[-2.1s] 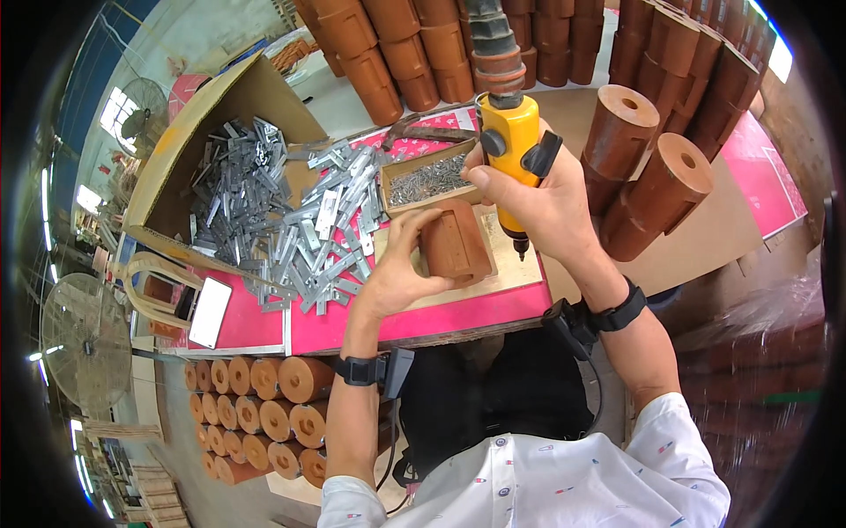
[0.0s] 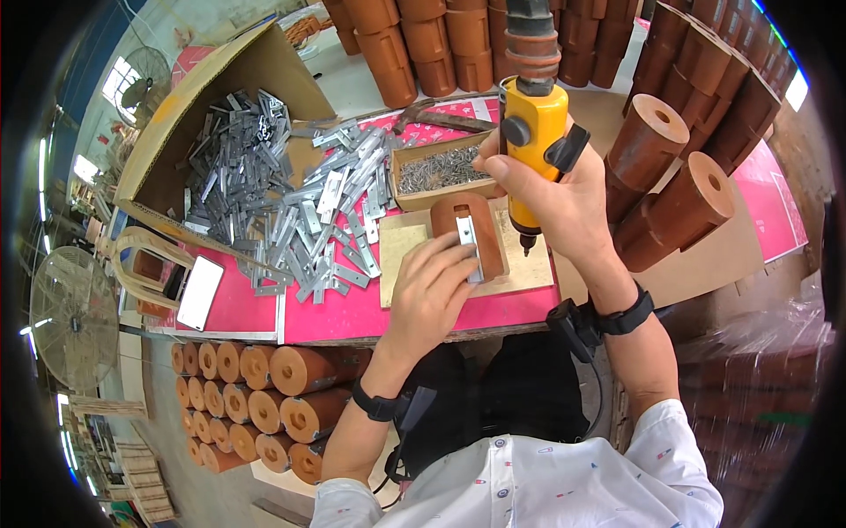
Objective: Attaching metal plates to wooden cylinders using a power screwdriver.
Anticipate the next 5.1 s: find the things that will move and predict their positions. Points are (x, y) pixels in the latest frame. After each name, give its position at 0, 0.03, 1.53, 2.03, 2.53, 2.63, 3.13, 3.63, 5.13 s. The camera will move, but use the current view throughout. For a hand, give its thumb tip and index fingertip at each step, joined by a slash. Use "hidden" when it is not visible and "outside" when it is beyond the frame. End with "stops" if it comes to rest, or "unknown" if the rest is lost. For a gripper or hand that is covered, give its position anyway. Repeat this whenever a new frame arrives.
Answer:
yellow power screwdriver: (534, 148) (534, 147) (545, 129) (523, 113) (473, 85) (472, 85) (469, 84) (478, 88) (462, 80)
small screw: hidden hidden hidden hidden (462, 229) (464, 230) (463, 228) (469, 222) (464, 212)
left hand: (473, 286)/(474, 264) (474, 284)/(475, 260) (449, 159)/(441, 160) (449, 194)/(450, 181) (459, 238)/(449, 208) (460, 239)/(450, 209) (461, 239)/(451, 214) (467, 234)/(462, 212) (460, 217)/(454, 194)

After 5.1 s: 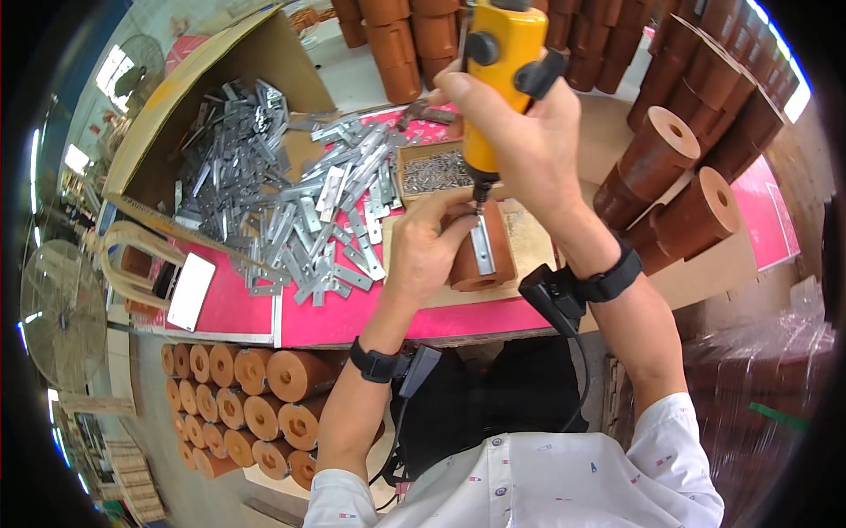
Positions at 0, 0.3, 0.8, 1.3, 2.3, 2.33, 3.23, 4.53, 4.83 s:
yellow power screwdriver: (500, 82) (497, 86) (488, 85) (487, 83) (478, 86) (478, 86) (487, 97) (491, 103) (490, 105)
left hand: (473, 220)/(468, 196) (473, 224)/(471, 198) (470, 225)/(464, 202) (469, 226)/(461, 205) (499, 289)/(446, 199) (499, 288)/(447, 199) (499, 288)/(445, 197) (454, 167)/(452, 164) (439, 161)/(438, 152)
right hand: (449, 87)/(460, 68) (449, 100)/(467, 73) (438, 110)/(462, 65) (436, 112)/(461, 66) (426, 124)/(458, 56) (426, 125)/(459, 57) (432, 131)/(467, 70) (442, 129)/(465, 81) (443, 127)/(467, 81)

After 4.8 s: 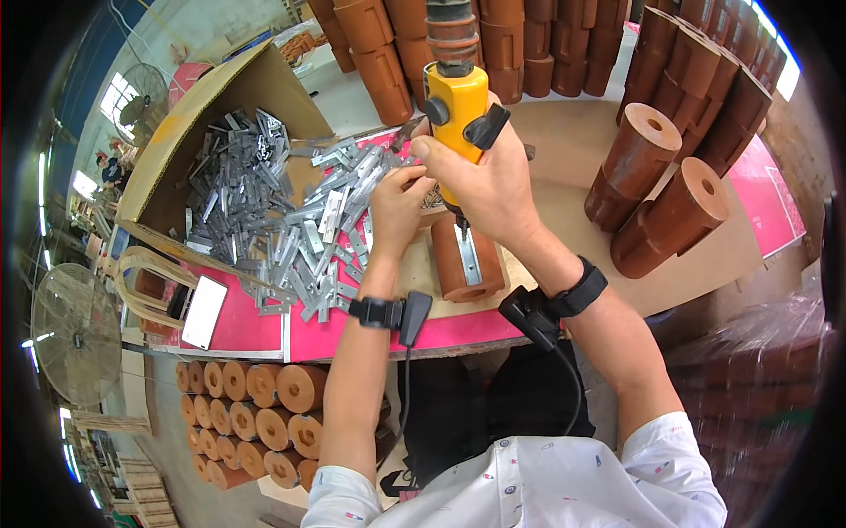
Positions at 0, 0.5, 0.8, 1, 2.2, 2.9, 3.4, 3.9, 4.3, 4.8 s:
yellow power screwdriver: (457, 124) (463, 115) (488, 115) (483, 124) (461, 123) (452, 133) (462, 143) (456, 149) (451, 150) (543, 161)
brown wooden cylinder: (465, 256) (465, 256) (465, 256) (465, 256) (465, 256) (467, 262) (462, 265) (453, 273) (455, 268) (479, 252)
small screw: hidden (427, 258) (448, 265) (460, 272) (470, 260) hidden hidden hidden hidden hidden
left hand: (428, 180)/(427, 171) (422, 259)/(421, 246) (443, 273)/(440, 255) (459, 279)/(452, 247) (465, 266)/(463, 246) (468, 287)/(448, 233) (482, 298)/(446, 226) (480, 300)/(444, 229) (478, 297)/(437, 219) (490, 293)/(481, 211)
right hand: (414, 150)/(436, 103) (419, 134)/(435, 96) (431, 136)/(447, 102) (421, 148)/(438, 118) (409, 158)/(429, 109) (408, 175)/(432, 107) (407, 195)/(433, 115) (405, 199)/(433, 122) (408, 199)/(426, 138) (492, 195)/(504, 133)

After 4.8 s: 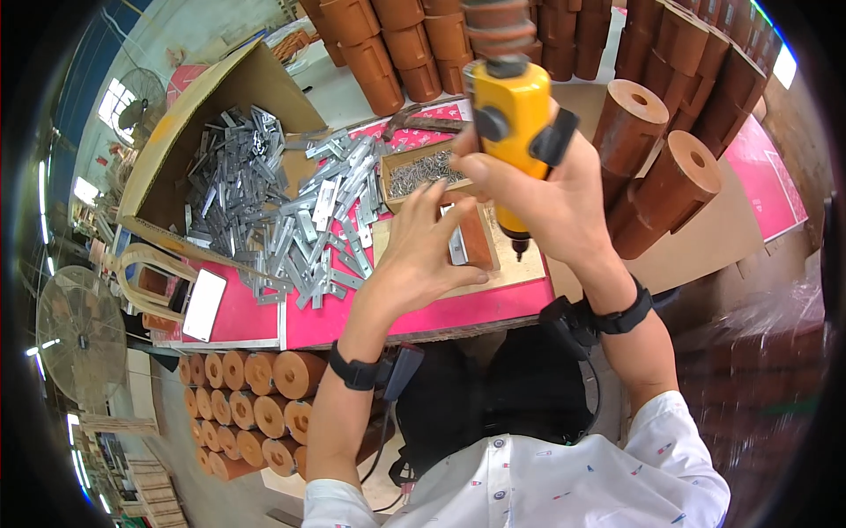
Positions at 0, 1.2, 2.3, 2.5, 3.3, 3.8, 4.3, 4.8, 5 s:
yellow power screwdriver: (512, 135) (573, 156) (568, 183) (565, 186) (520, 216) (619, 225) (572, 187) (522, 175) (528, 173)
brown wooden cylinder: (465, 235) (392, 326) (310, 444) (311, 444) hidden hidden hidden hidden hidden
brown wooden cylinder: (628, 125) (628, 125) (628, 125) (628, 125) (628, 125) (629, 126) (452, 207) (453, 236) (459, 235)
silver metal plate: (456, 240) (337, 354) hidden hidden hidden hidden hidden hidden hidden
left hand: (478, 275)/(465, 194) (410, 370)/(343, 284) (306, 453)/(315, 446) (306, 454)/(315, 447) (364, 342)/(354, 313) (619, 161)/(600, 84) (437, 199)/(414, 177) (449, 224)/(425, 221) (428, 220)/(409, 207)
right hand: (461, 170)/(473, 110) (556, 157)/(550, 123) (536, 165)/(537, 130) (536, 174)/(538, 128) (487, 254)/(505, 181) (582, 259)/(607, 178) (528, 211)/(538, 153) (479, 195)/(488, 144) (486, 193)/(496, 152)

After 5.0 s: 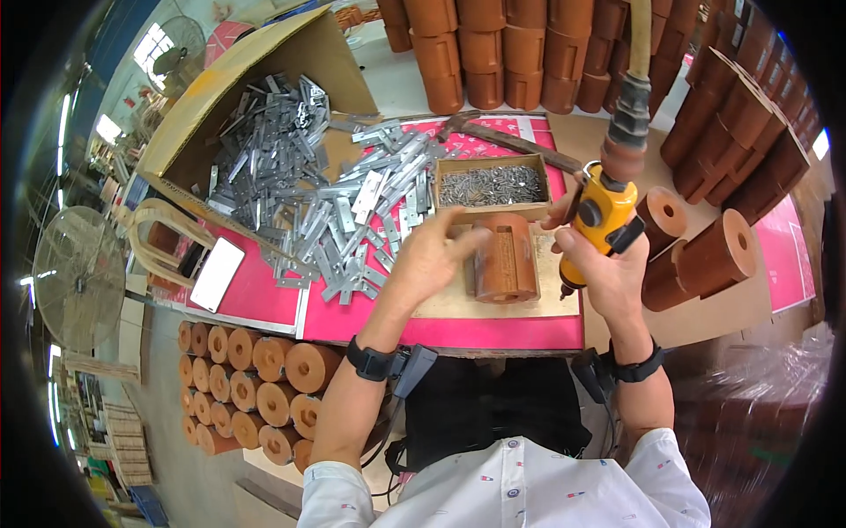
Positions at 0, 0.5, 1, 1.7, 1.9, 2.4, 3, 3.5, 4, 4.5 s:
yellow power screwdriver: (600, 222) (615, 233) (613, 233) (610, 236) (604, 232) (607, 235) (604, 230) (604, 223) (610, 207) (606, 211)
silver metal plate: hidden (368, 188) (384, 214) (460, 238) (503, 252) (505, 258) (506, 274) (505, 262) stops
left hand: (477, 236)/(456, 216) (395, 212)/(390, 206) (419, 236)/(414, 226) (428, 238)/(428, 219) (489, 291)/(503, 268) (500, 298)/(506, 269) (508, 314)/(501, 264) (515, 289)/(501, 240) (485, 198)/(487, 189) (481, 187)/(481, 182)
right hand: (558, 232)/(572, 192) (576, 247)/(591, 190) (579, 246)/(592, 193) (580, 253)/(592, 206) (565, 248)/(582, 201) (565, 253)/(584, 196) (563, 249)/(578, 202) (565, 239)/(576, 190) (570, 220)/(581, 174) (565, 219)/(578, 180)

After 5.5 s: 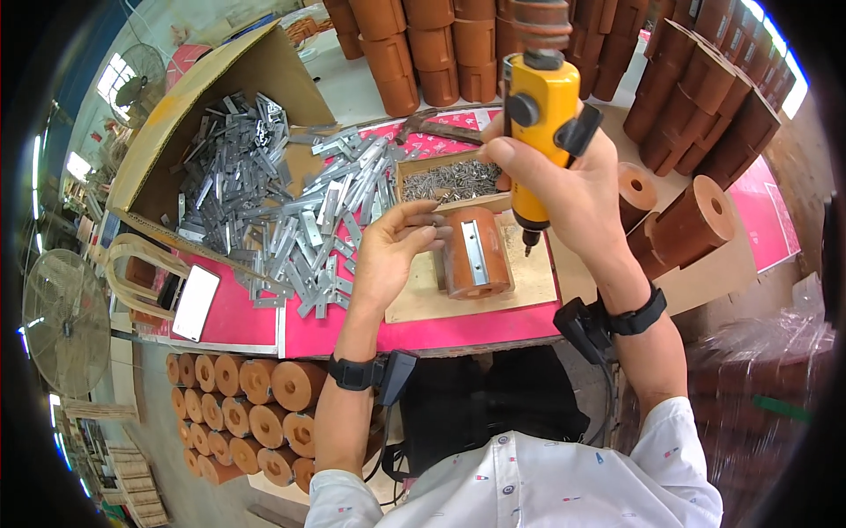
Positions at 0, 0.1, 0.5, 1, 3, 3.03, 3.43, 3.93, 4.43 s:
yellow power screwdriver: (539, 132) (529, 122) (493, 81) (482, 91) (459, 103) (457, 102) (457, 105) (461, 116) (455, 121)
small screw: (440, 222) (439, 224) (466, 232) (471, 234) hidden hidden hidden hidden hidden
left hand: (431, 229)/(434, 206) (434, 232)/(435, 207) (458, 241)/(452, 215) (466, 239)/(458, 213) (472, 265)/(457, 218) (476, 274)/(458, 217) (494, 299)/(452, 210) (491, 299)/(450, 207) (458, 159)/(457, 149)
right hand: (490, 148)/(503, 118) (478, 137)/(489, 108) (438, 92)/(448, 73) (426, 105)/(443, 78) (414, 142)/(445, 80) (415, 144)/(447, 80) (412, 149)/(442, 83) (415, 156)/(439, 92) (413, 163)/(443, 87)

